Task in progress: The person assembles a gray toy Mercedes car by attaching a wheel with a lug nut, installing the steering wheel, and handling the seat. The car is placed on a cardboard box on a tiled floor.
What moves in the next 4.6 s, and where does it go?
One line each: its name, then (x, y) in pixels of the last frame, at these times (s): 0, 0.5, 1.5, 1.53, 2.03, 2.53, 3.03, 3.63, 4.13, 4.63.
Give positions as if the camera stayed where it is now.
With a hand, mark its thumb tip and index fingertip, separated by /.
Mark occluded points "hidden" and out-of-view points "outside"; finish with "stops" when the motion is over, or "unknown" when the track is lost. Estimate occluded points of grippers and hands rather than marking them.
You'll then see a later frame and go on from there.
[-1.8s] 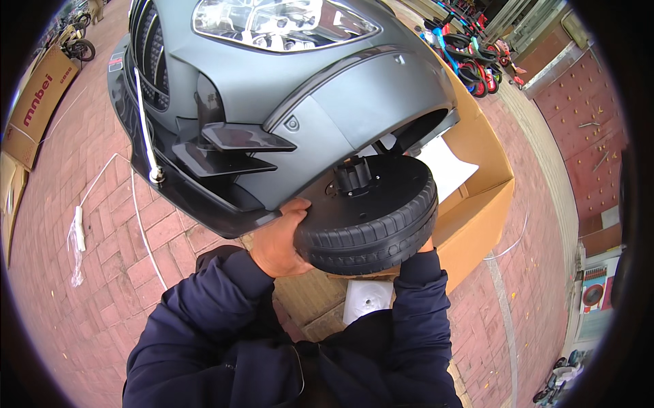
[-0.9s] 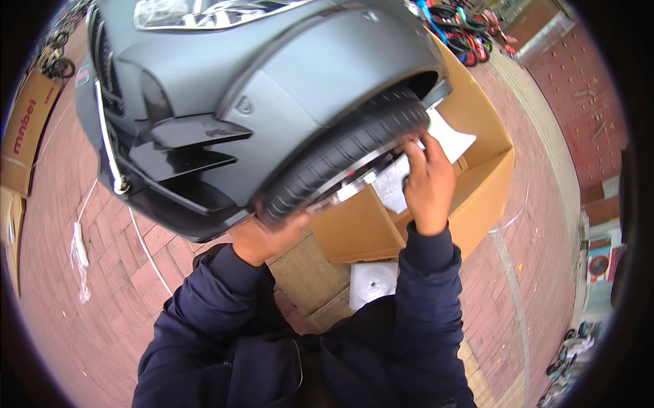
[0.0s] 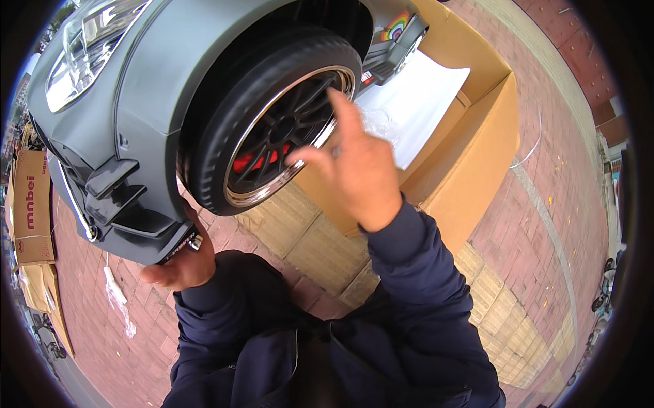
gray toy Mercedes car: (153, 92) (153, 93) (153, 101) (154, 100) (190, 71) stops
chrome hub cap: hidden hidden hidden hidden (322, 206) (318, 180) (313, 182) (318, 188) hidden hidden
left hand: (140, 257)/(146, 195) (139, 262)/(140, 193) (139, 262)/(142, 198) (138, 262)/(142, 196) (260, 215)/(268, 206) (310, 173)/(326, 170) (308, 175)/(323, 175) (311, 176)/(325, 174) (312, 180)/(326, 180) (316, 179)/(328, 176)
right hand: (299, 152)/(341, 100) (251, 156)/(311, 93) (258, 155)/(304, 86) (254, 153)/(298, 99) (318, 167)/(296, 164) (334, 155)/(326, 137) (340, 157)/(329, 157) (311, 152)/(304, 147) (288, 127)/(292, 124) (296, 133)/(299, 127)

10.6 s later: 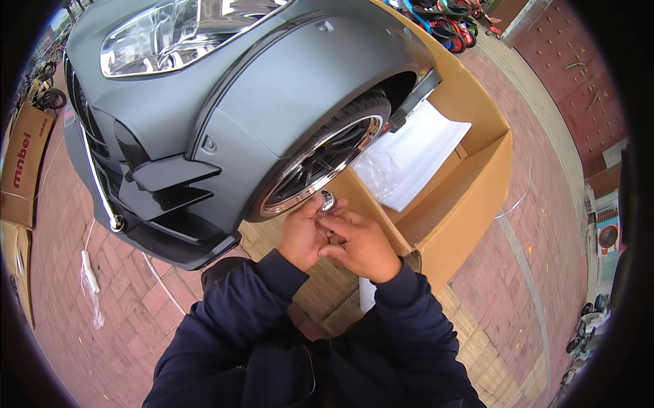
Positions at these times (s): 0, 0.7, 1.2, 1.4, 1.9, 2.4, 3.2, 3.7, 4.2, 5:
chrome hub cap: (326, 201) (320, 226) (305, 217) (295, 220) (288, 216) hidden hidden hidden hidden hidden
metal socket wrench: (332, 238) (336, 204) (324, 164) (321, 165) (317, 166) (314, 154) (318, 160) (322, 164) (318, 163) (317, 167)
left hand: (314, 195)/(330, 198) (325, 209)/(327, 214) (305, 202)/(309, 204) (292, 208)/(297, 207) (282, 208)/(285, 201) (233, 185)/(240, 163) (218, 184)/(232, 162) (219, 189)/(235, 168) (225, 186)/(239, 163) (224, 189)/(239, 169)
right hand: (327, 245)/(326, 220) (324, 194)/(333, 173) (319, 169)/(330, 156) (312, 160)/(323, 153) (308, 172)/(320, 154) (311, 169)/(320, 152) (322, 151)/(337, 152) (324, 181)/(330, 149) (328, 174)/(334, 141) (327, 164)/(308, 187)

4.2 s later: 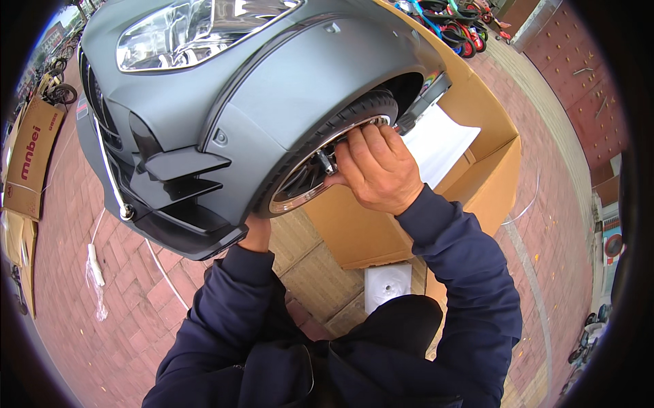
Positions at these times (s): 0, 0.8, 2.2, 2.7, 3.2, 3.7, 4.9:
black wheel with chrome rim: (324, 155) (330, 154) (332, 158) (329, 155) (324, 154) (324, 154) (312, 144)
chrome hub cap: hidden hidden hidden hidden (292, 222) (335, 219) (322, 155)
metal socket wrench: (327, 162) (326, 167) (335, 169) (331, 165) (334, 206) (327, 238) hidden
left hand: (235, 183)/(249, 161) (234, 187)/(250, 167) (246, 190)/(253, 174) (235, 186)/(247, 169) (280, 206)/(297, 206) (323, 208)/(339, 214) (283, 194)/(274, 185)
right hand: (337, 173)/(344, 141) (336, 163)/(317, 186) (330, 171)/(332, 179) (318, 162)/(329, 166) (335, 207)/(339, 221) (334, 232)/(345, 210) (316, 174)/(328, 148)

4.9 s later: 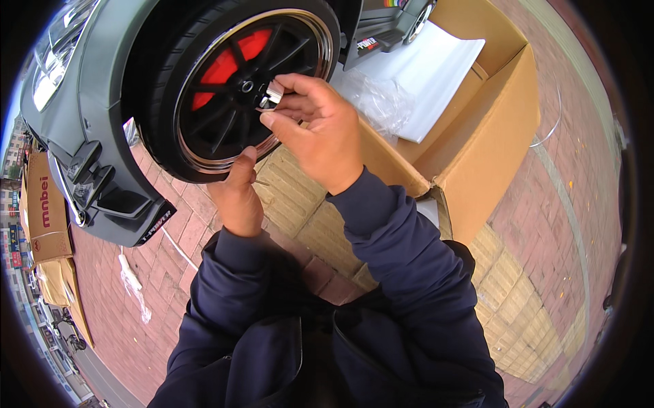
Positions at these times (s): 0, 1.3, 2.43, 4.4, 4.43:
chrome hub cap: (271, 96) (256, 90) (267, 95) hidden hidden
left hand: (250, 151)/(239, 145) (211, 153)/(184, 136) (239, 157)/(191, 126) unknown
right hand: (269, 119)/(278, 85) (259, 110)/(271, 85) (261, 100)/(292, 113) unknown

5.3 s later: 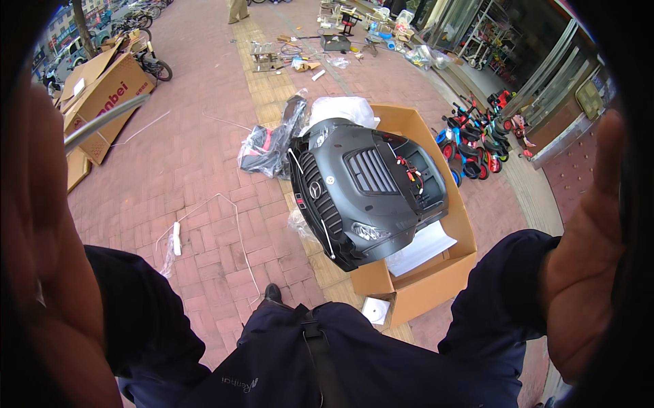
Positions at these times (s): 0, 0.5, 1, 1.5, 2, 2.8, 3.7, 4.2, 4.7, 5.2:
gray toy Mercedes car: (368, 186) (368, 186) (359, 194) (364, 194) (366, 193) (381, 212) (381, 224) (372, 222) (373, 216) (383, 211)
metal socket wrench: (104, 120) (208, 85) hidden hidden hidden hidden hidden hidden hidden hidden
left hand: outside (226, 84)/(232, 72) (276, 174)/(274, 177) (316, 128)/(310, 128) (335, 132)/(323, 137) (327, 159)/(324, 163) (322, 177)/(322, 180) (376, 145)/(369, 147) (381, 138)/(375, 140) (351, 123)/(347, 134)
right hand: (521, 362)/(596, 252) (406, 176)/(405, 165) (397, 258)/(391, 270) (397, 261)/(388, 271) (401, 272)/(388, 285) (427, 304)/(420, 316) (406, 250)/(412, 262) (424, 298)/(415, 310) (418, 308)/(416, 311) (443, 315)/(441, 318)

